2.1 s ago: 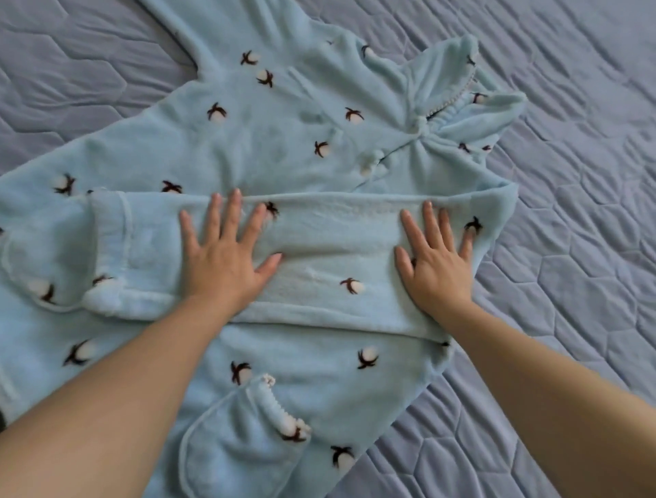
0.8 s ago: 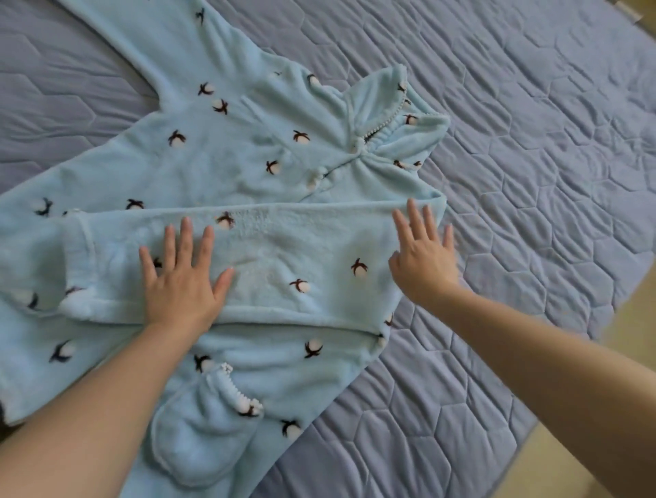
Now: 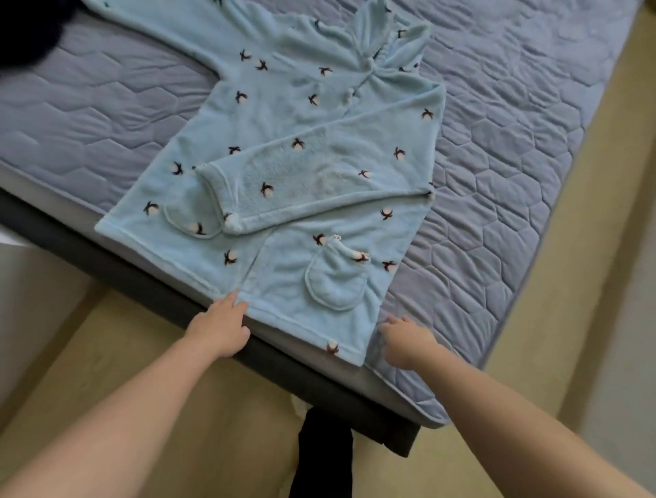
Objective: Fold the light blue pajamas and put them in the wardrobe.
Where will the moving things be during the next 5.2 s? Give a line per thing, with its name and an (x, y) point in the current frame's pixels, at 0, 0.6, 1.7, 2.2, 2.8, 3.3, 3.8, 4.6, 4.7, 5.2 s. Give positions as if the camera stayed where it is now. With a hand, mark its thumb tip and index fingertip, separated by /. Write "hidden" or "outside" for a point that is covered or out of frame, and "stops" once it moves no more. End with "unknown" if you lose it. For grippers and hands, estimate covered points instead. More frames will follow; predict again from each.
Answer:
light blue fleece pajama top: (302, 175) (302, 175) (294, 122) (306, 160) (314, 178) (314, 178) (322, 167) (321, 167) (319, 171) (321, 188)
left hand: (243, 323)/(246, 295) (147, 263)/(161, 258) outside (207, 80)/(226, 71) (183, 119)/(194, 117) (197, 100)/(205, 99) (240, 72)/(248, 73) (241, 90)/(244, 85) (249, 99)/(251, 97) (269, 136)/(261, 140)
right hand: (385, 342)/(379, 330) (284, 319)/(284, 288) (192, 68)/(207, 67) (311, 64)/(310, 63) (306, 129)/(328, 121) (295, 60)/(307, 64) (299, 23)/(296, 24) (296, 33)/(297, 42) (308, 48)/(311, 59) (350, 146)/(355, 137)

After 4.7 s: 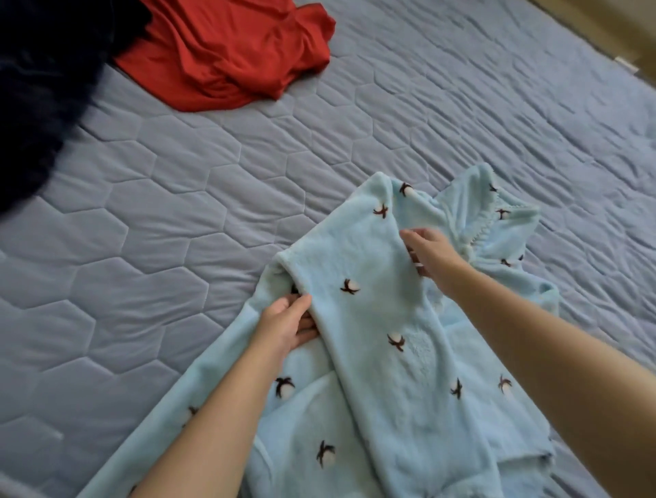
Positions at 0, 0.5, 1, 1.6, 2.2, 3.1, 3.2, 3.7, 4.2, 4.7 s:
light blue fleece pajama top: (374, 354) (371, 370) (364, 383) (356, 377) (366, 389) (384, 376) (382, 368) (365, 360) (363, 389) (369, 375)
left hand: (310, 296)/(316, 297) (336, 361)/(323, 366) (296, 462)/(315, 390) (301, 476)/(326, 425) (314, 302)/(322, 301) (327, 301)/(328, 303) (332, 296)/(334, 301) (306, 268)/(313, 271) (263, 441)/(272, 380) outside/(107, 436)
right hand: (397, 231)/(397, 241) (447, 382)/(451, 363) (467, 488)/(465, 492) outside (447, 402)/(472, 368) (386, 275)/(415, 268) (415, 220)/(428, 231) (392, 201)/(384, 203) (383, 451)/(406, 411) outside

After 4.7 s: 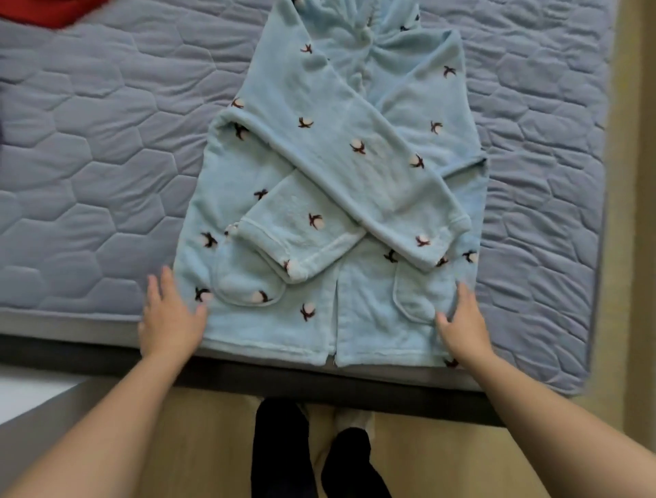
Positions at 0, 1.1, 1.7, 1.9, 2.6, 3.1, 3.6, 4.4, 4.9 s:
light blue fleece pajama top: (343, 190) (349, 425) (395, 206) (366, 169) (352, 232) (352, 270) (338, 265) (344, 256) (338, 262)
left hand: (201, 302)/(163, 269) outside (102, 1)/outside (220, 103)/(194, 102) (212, 279)/(198, 274) (318, 261)/(314, 219) (324, 246)/(323, 211) (318, 240)/(318, 197) (254, 289)/(252, 252)
right hand: (438, 311)/(457, 280) outside outside (514, 186)/(528, 189) (461, 327)/(473, 329) (383, 273)/(394, 231) (353, 256)/(358, 225) (365, 242)/(377, 209) (402, 297)/(409, 267)

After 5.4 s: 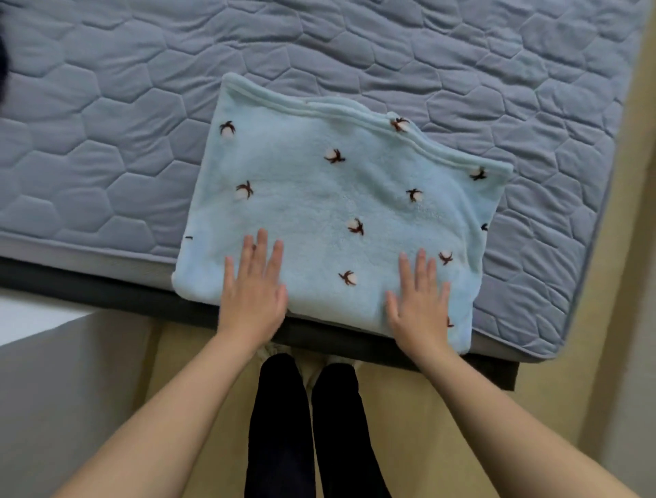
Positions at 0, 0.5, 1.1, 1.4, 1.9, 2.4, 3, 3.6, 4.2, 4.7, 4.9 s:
light blue fleece pajama top: (338, 221) (338, 221) (319, 219) (331, 211) outside (326, 235) (342, 200) (332, 215) (332, 206) (327, 208) (327, 210)
left hand: (281, 282)/(276, 237) (316, 297)/(309, 307) (319, 280)/(314, 282) (282, 253)/(277, 252) outside (249, 245)/(230, 237) (239, 127)/(234, 134) (271, 121)/(267, 108) (297, 196)/(299, 161) (293, 191)/(294, 148) (295, 191)/(296, 150)
right hand: (390, 290)/(404, 252) (376, 202)/(377, 168) (339, 153)/(354, 132) (377, 109)/(396, 113) outside (401, 313)/(399, 299) (446, 208)/(451, 201) (397, 178)/(401, 148) (322, 208)/(326, 173) (344, 191)/(355, 163) (389, 192)/(410, 170)

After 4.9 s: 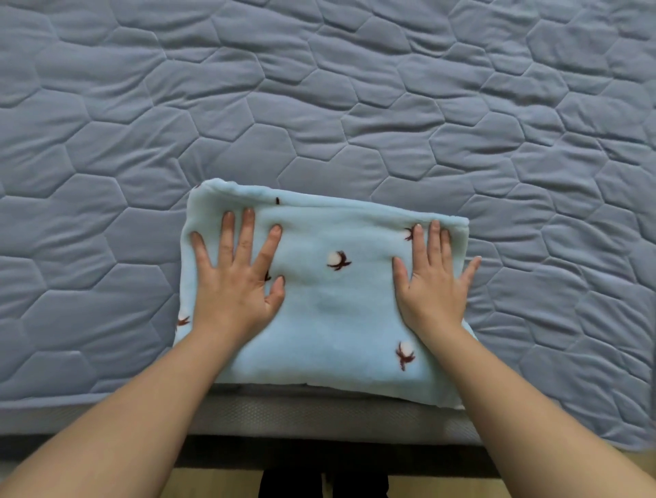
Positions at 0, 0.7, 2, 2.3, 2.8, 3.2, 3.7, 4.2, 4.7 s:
left hand: (278, 276)/(273, 224) (252, 279)/(215, 226) unknown
right hand: (399, 258)/(421, 225) (414, 308)/(445, 277) unknown

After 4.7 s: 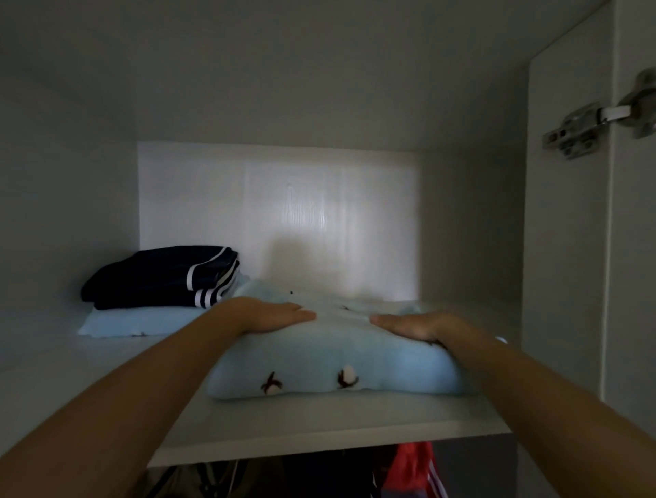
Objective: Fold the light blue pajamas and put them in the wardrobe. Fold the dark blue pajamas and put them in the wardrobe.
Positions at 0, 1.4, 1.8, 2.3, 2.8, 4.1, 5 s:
light blue fleece pajama top: (343, 347) (314, 303) (311, 299) (318, 305) (311, 310) hidden hidden
left hand: (315, 311)/(303, 307) (279, 332)/(290, 289) (282, 327)/(289, 285) (292, 265)/(282, 259) (294, 284)/(273, 282) unknown
right hand: (370, 315)/(383, 323) (348, 302)/(360, 302) (343, 304)/(366, 296) (351, 276)/(355, 282) (345, 290)/(362, 296) unknown

